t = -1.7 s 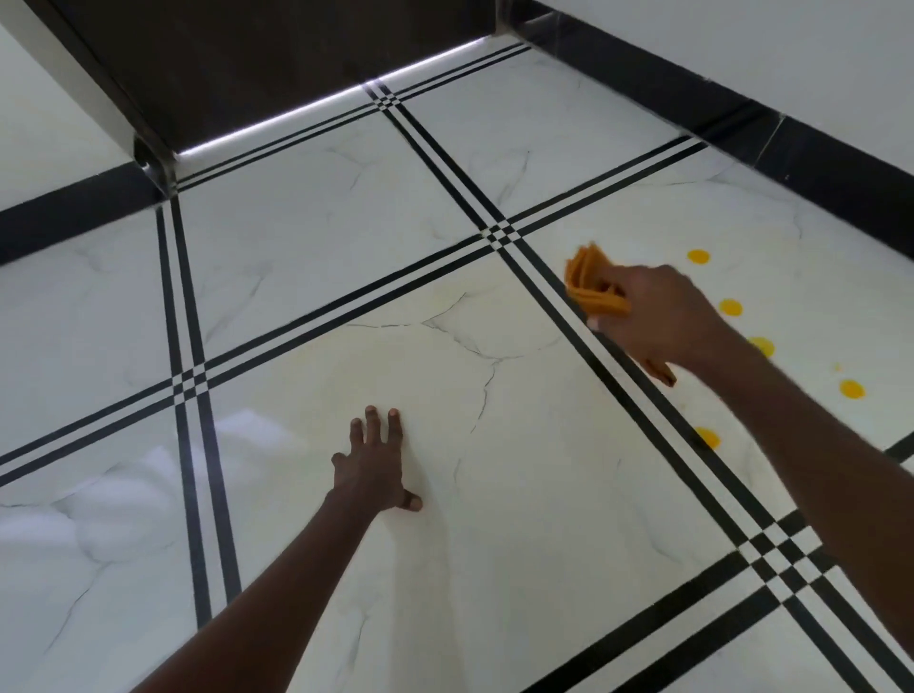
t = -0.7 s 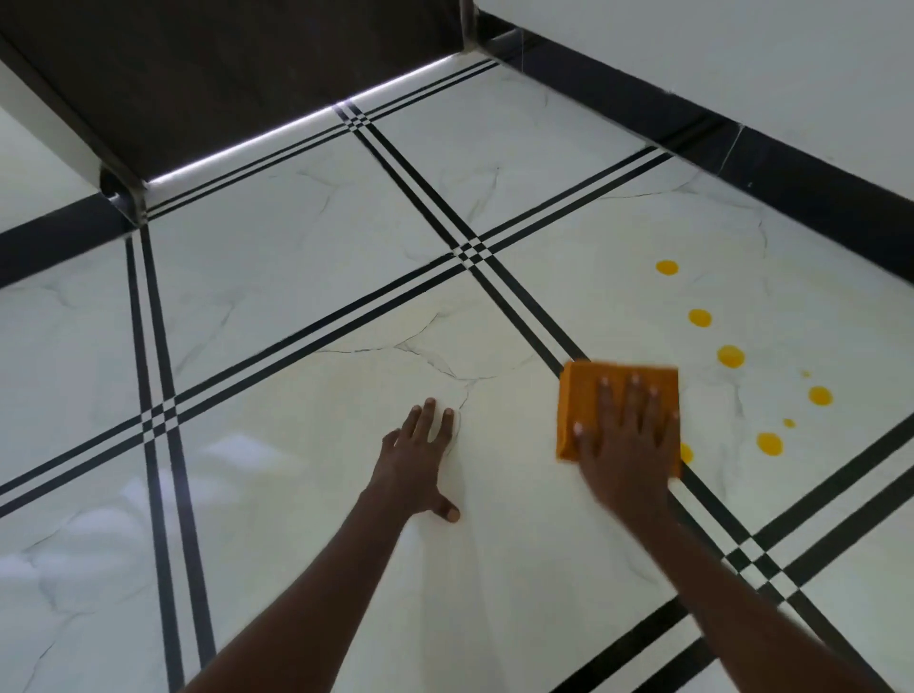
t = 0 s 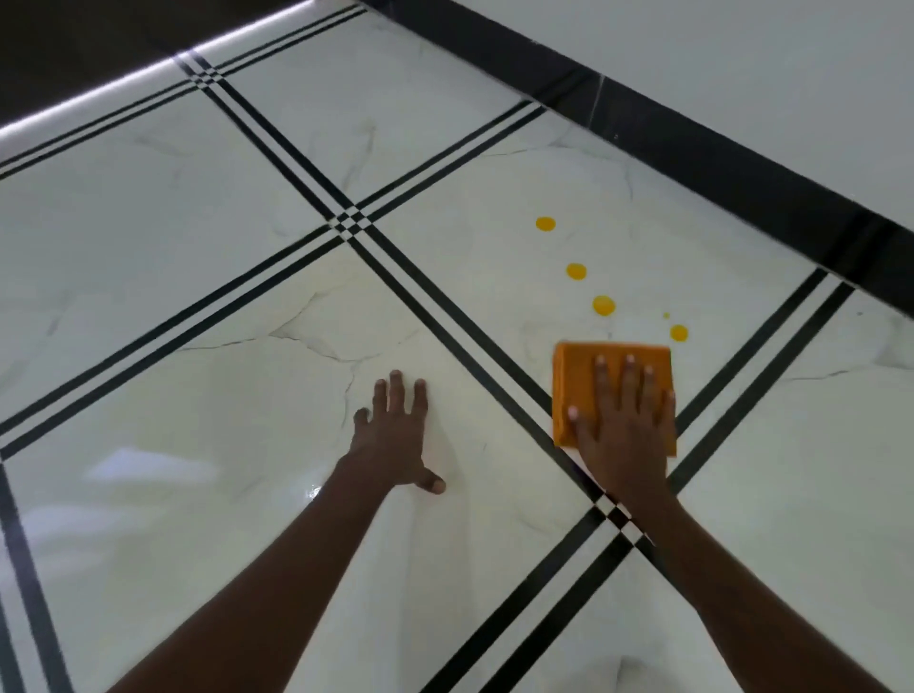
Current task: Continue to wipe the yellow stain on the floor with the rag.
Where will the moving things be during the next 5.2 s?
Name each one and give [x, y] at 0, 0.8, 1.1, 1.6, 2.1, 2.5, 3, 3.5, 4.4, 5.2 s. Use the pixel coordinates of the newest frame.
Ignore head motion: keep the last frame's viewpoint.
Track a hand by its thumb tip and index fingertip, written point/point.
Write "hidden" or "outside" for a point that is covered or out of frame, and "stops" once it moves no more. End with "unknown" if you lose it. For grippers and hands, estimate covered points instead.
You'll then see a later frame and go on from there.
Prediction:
orange rag: [614, 397] [547, 356] [671, 392] [622, 426] [516, 313] [621, 257] [590, 322] [527, 366] [538, 387] [491, 310]
left hand: [439, 487]/[417, 375] [429, 498]/[417, 379] [440, 464]/[422, 356] [429, 439]/[406, 333] [419, 423]/[398, 321] [420, 423]/[398, 320] [422, 423]/[397, 320] [420, 423]/[395, 321] [425, 422]/[395, 351] [357, 478]/[302, 385]
right hand: [575, 409]/[607, 368] [517, 364]/[554, 328] [631, 399]/[667, 368] [575, 433]/[611, 398] [480, 334]/[506, 303] [577, 259]/[618, 238] [556, 333]/[581, 307] [494, 391]/[509, 344] [494, 399]/[529, 354] [453, 329]/[480, 289]

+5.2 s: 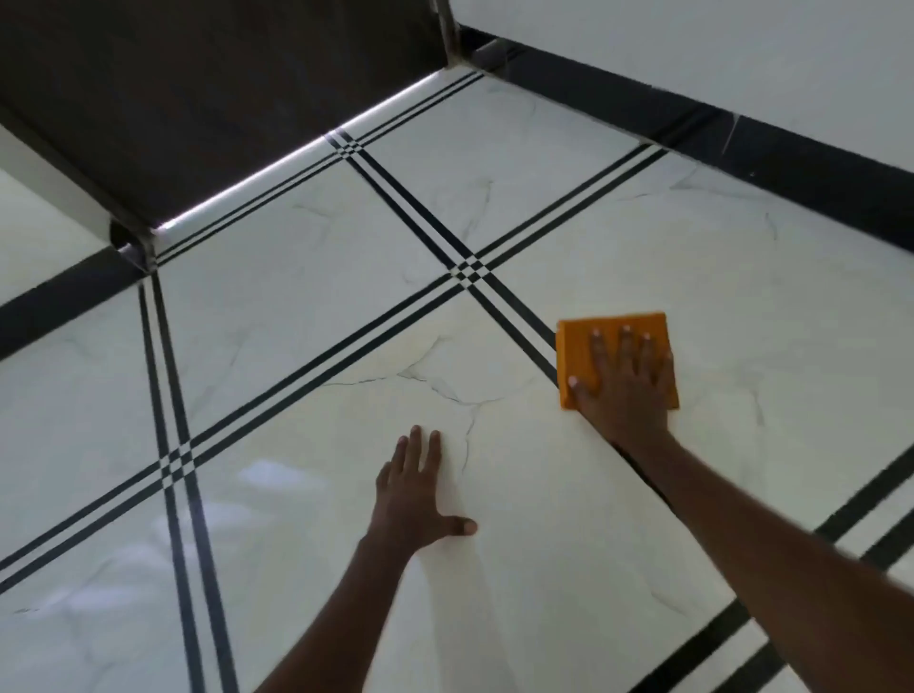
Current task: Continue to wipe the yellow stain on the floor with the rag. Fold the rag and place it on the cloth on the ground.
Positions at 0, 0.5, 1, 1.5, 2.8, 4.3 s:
orange rag: [615, 361] [682, 360] [630, 364] [614, 352] [379, 67] hidden
left hand: [478, 522]/[430, 425] [477, 518]/[430, 426] [471, 520]/[428, 424] [518, 504]/[495, 400] outside unknown
right hand: [575, 379]/[602, 339] [629, 365]/[669, 337] [587, 377]/[616, 347] [586, 372]/[605, 342] outside/[370, 22] unknown

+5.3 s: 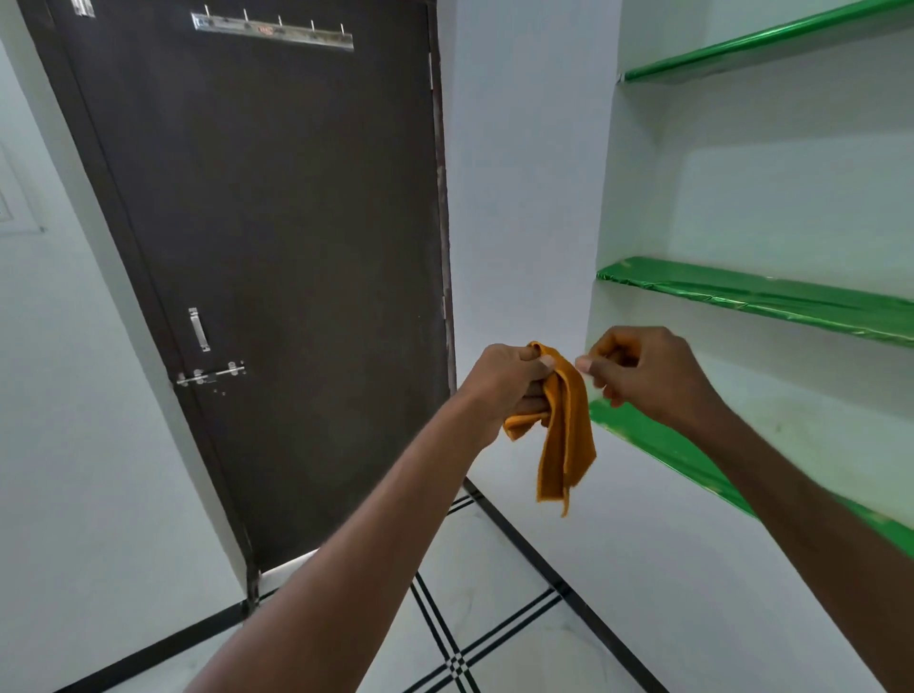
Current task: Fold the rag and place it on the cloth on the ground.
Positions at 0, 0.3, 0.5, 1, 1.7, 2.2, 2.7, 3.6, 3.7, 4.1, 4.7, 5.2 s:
orange rag: [560, 421] [562, 435] [556, 414] [591, 370] [664, 348] [699, 379] [616, 458] hidden hidden hidden hidden hidden
left hand: [549, 358]/[559, 371] [543, 367]/[549, 377] [503, 340]/[507, 346] [482, 304]/[484, 285] [530, 267]/[517, 258] [536, 287]/[520, 284] [613, 376]/[606, 378] unknown
right hand: [576, 361]/[590, 369] [568, 369]/[571, 374] [645, 331]/[643, 334] [743, 295]/[740, 286] [842, 271]/[839, 266] [892, 266]/[877, 269] [662, 387]/[654, 397] unknown

